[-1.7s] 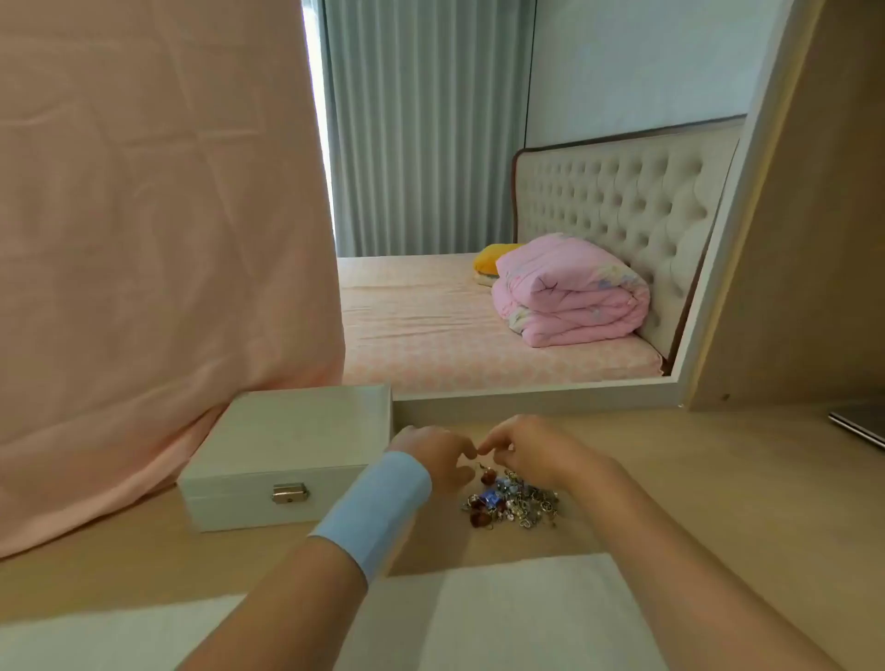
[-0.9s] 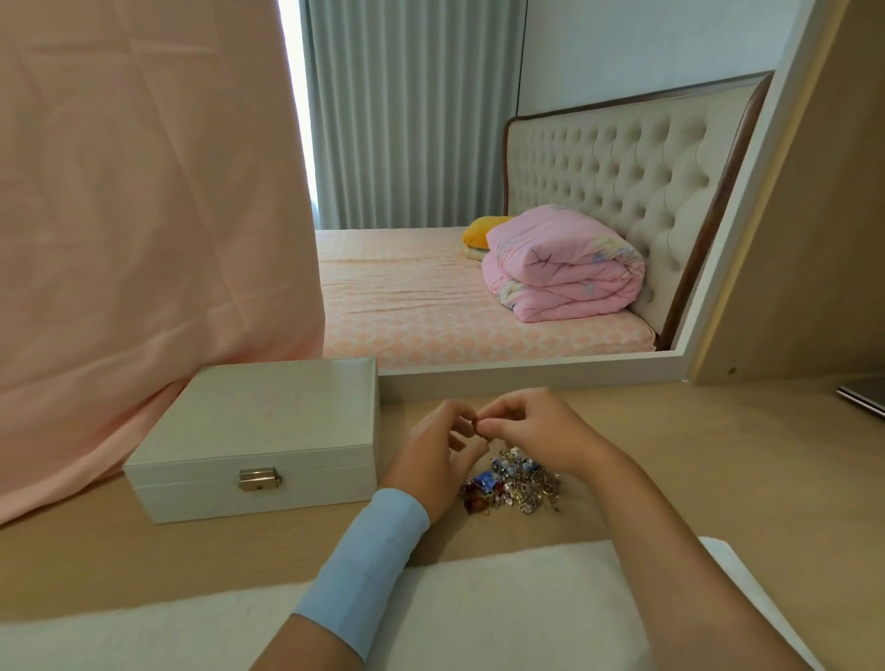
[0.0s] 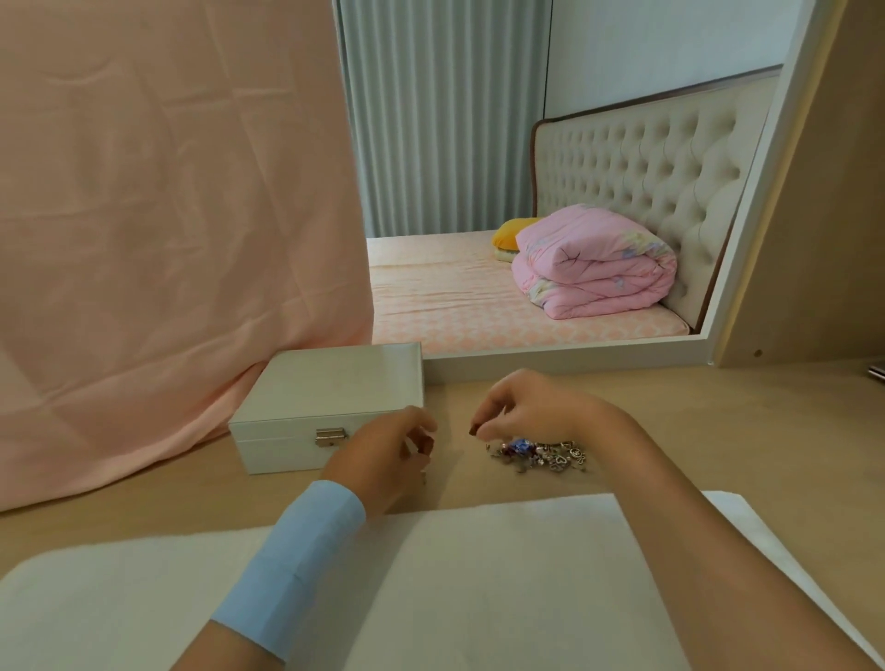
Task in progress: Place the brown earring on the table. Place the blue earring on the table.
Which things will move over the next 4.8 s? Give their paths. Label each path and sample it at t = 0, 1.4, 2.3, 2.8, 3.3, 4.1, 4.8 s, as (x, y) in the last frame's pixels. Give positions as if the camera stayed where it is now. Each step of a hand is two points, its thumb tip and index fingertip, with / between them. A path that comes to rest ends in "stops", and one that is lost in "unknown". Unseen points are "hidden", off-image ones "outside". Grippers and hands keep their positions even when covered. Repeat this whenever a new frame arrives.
brown earring: (416, 450) (245, 494) stops
brown earring: (474, 430) (271, 490) (253, 494) stops
blue dangling earring: hidden (561, 430) (561, 430) (561, 430) (553, 431) (511, 399) (500, 406)
left hand: (421, 452)/(437, 436) (240, 494)/(251, 473) (414, 448)/(424, 450) (516, 431)/(516, 430) (506, 424)/(514, 429) (507, 404)/(510, 393) (497, 404)/(498, 406)
right hand: (477, 434)/(473, 432) (269, 496)/(263, 469) (442, 434)/(430, 426) (583, 420)/(550, 420) (555, 422)/(549, 423) (517, 396)/(511, 390) (522, 429)/(513, 428)

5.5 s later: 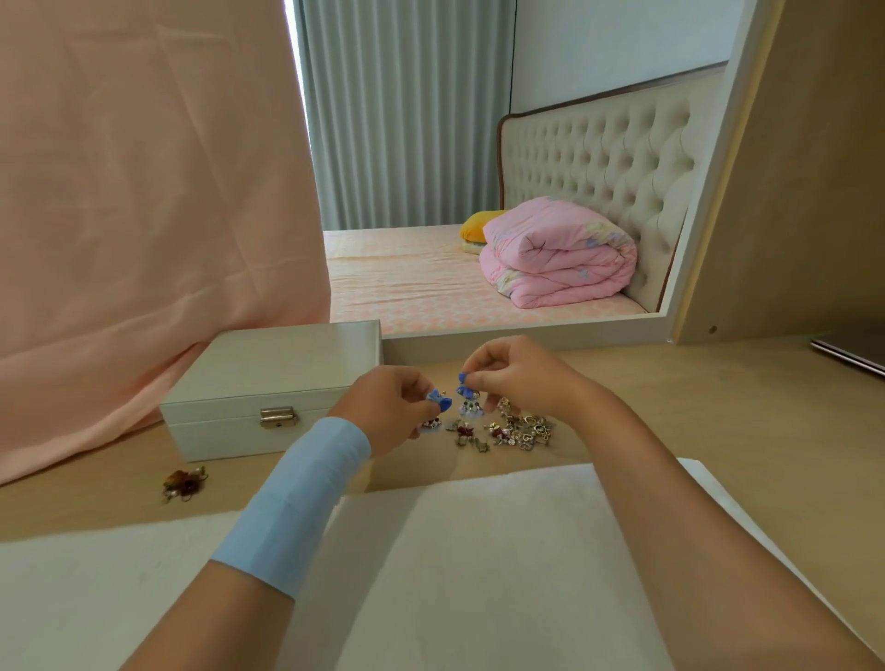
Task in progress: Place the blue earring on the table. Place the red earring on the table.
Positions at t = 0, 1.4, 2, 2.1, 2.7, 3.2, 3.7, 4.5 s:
blue dangling earring: (436, 408) (269, 484) (261, 483) stops
blue dangling earring: (469, 396) (295, 478) stops
small red earring: (463, 432) (463, 432) (463, 432) (463, 432) (463, 432) (470, 422) (470, 407) (455, 385)
small red earring: (498, 429) (498, 429) (498, 429) (498, 429) (498, 429) (490, 427) (476, 402) (462, 384)
left hand: (435, 402)/(432, 407) (260, 476)/(275, 469) (279, 443)/(287, 428) (321, 432)/(329, 415) (445, 418)/(475, 425) (462, 415)/(467, 422) (468, 396)/(470, 401) (457, 385)/(466, 376)
right hand: (465, 379)/(466, 378) (287, 482)/(298, 466) (321, 442)/(315, 437) (368, 418)/(360, 413) (496, 424)/(484, 426) (495, 428)/(487, 431) (485, 395)/(467, 396) (464, 383)/(463, 387)

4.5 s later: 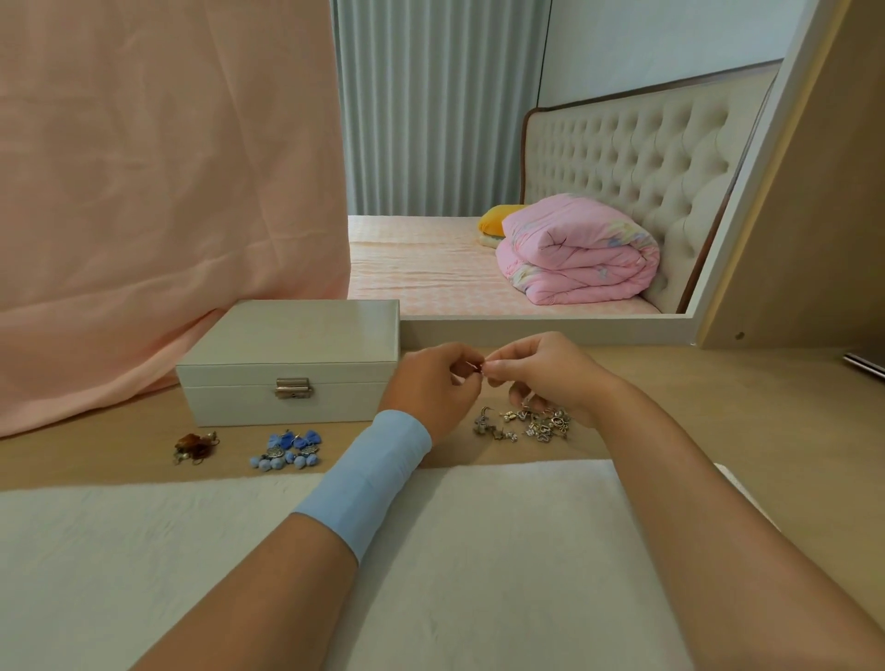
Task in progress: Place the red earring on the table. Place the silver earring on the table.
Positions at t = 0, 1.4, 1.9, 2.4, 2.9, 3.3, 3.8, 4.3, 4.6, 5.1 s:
small red earring: (476, 368) (383, 449) (375, 450) hidden hidden hidden hidden hidden hidden hidden
small red earring: (483, 368) (394, 450) (387, 450) hidden hidden hidden hidden hidden hidden hidden
small bronze earring: (481, 429) (481, 429) (481, 429) (481, 429) (472, 398) hidden hidden hidden hidden hidden
small bronze earring: (498, 434) (498, 434) (498, 434) (498, 434) (498, 434) (484, 436) (465, 439) (445, 441) (436, 450) (436, 450)
left hand: (478, 368)/(487, 360) (374, 439)/(381, 433) (390, 417)/(398, 413) (493, 395)/(490, 394) (473, 376)/(477, 384) (475, 382)/(490, 386) (478, 414)/(480, 418) (420, 431)/(425, 437) (412, 441)/(427, 434) (421, 442)/(432, 431)
right hand: (485, 368)/(483, 372) (403, 443)/(390, 432) (461, 390)/(449, 380) (517, 399)/(505, 394) (501, 425)/(495, 418) (504, 407)/(505, 409) (513, 382)/(509, 380) (451, 435)/(443, 437) (447, 443)/(434, 435) (480, 403)/(471, 397)

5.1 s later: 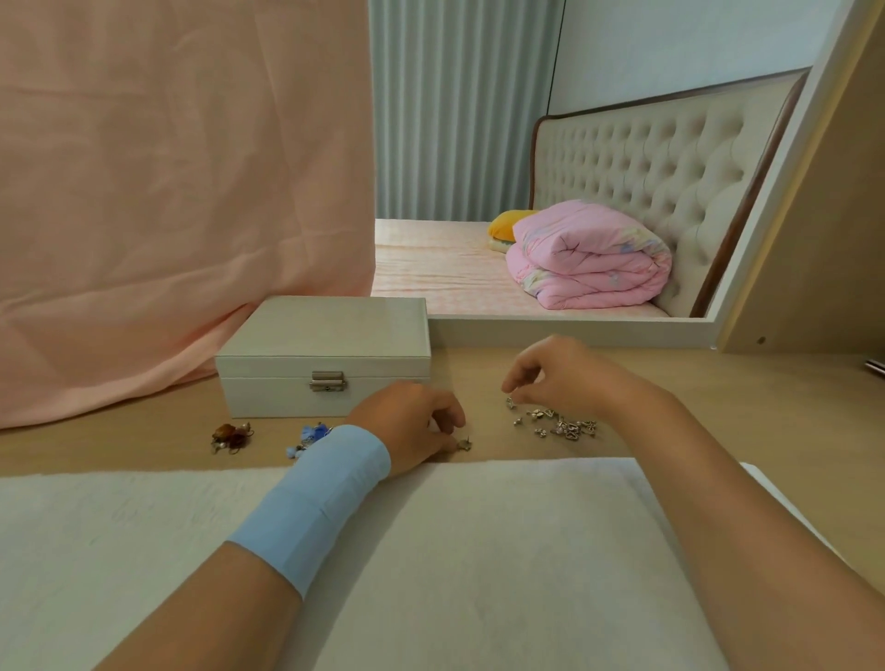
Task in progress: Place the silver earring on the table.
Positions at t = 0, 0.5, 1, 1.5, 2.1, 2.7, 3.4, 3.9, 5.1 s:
small silver earring: hidden hidden (515, 408) (510, 436) (498, 426) (520, 448) stops
small silver earring: hidden (544, 430) (541, 411) (539, 425) (537, 443) stops
left hand: (453, 436)/(464, 426) (524, 414)/(531, 407) (510, 401)/(524, 401) (509, 423)/(516, 424) (484, 397)/(508, 403) (520, 443)/(526, 423) (534, 401)/(548, 391) (561, 422)/(556, 418) (499, 423)/(504, 426)
right hand: (511, 399)/(503, 393) (543, 430)/(532, 421) (542, 405)/(537, 406) (519, 414)/(507, 412) (529, 418)/(514, 409) (543, 429)/(533, 421) (569, 434)/(555, 422) (567, 399)/(555, 402) (524, 419)/(517, 415)

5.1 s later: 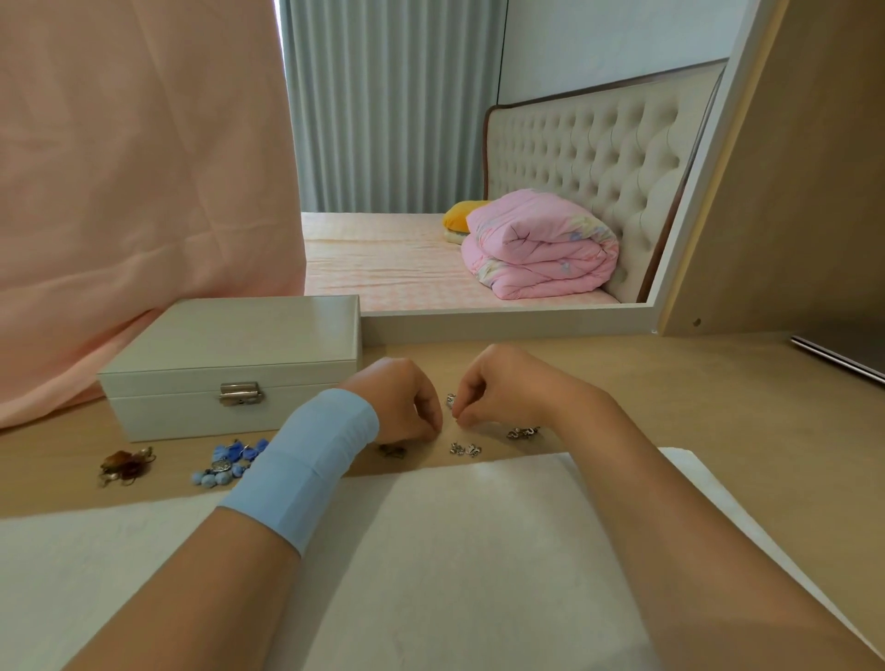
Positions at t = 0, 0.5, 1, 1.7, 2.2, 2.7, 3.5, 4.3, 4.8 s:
silver crystal earring: hidden hidden (452, 401) (456, 380) (458, 367) (456, 376) (467, 358) (468, 359) hidden
left hand: (436, 425)/(441, 428) (434, 424)/(440, 419) (434, 364)/(458, 369) (468, 357)/(463, 359) (451, 360)/(462, 362) (455, 373)/(454, 371) (464, 349)/(465, 336) (494, 344)/(483, 333) (465, 378)/(471, 369)
right hand: (462, 419)/(455, 416) (455, 425)/(449, 422) (497, 368)/(486, 365) (501, 362)/(486, 360) (474, 355)/(466, 358) (484, 352)/(473, 349) (505, 348)/(499, 348) (486, 343)/(484, 342) (476, 393)/(477, 386)

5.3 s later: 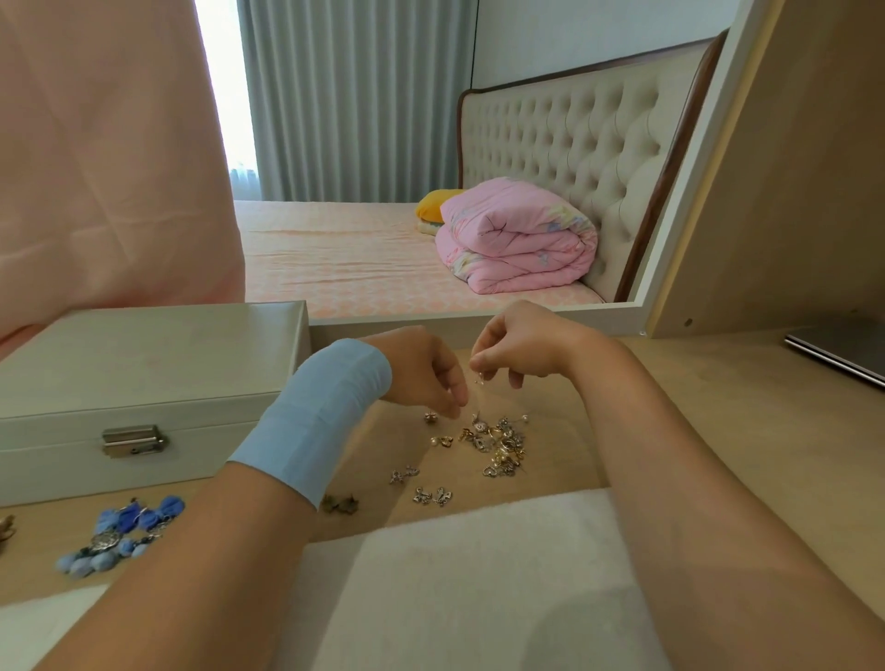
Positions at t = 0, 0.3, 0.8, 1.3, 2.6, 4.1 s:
gold pearl earring: (480, 379) (487, 366) (477, 364) (419, 386) hidden hidden
gold pearl earring: hidden (507, 465) (456, 373) (410, 391) hidden (434, 371)
left hand: (466, 410)/(467, 401) (516, 463)/(504, 447) (450, 377)/(446, 367) (404, 394)/(412, 387) (433, 360)/(434, 354) (427, 376)/(425, 371)
right hand: (472, 364)/(474, 367) (485, 353)/(482, 360) (474, 348)/(474, 352) (425, 382)/(413, 383) (464, 369)/(457, 363) (461, 379)/(451, 376)

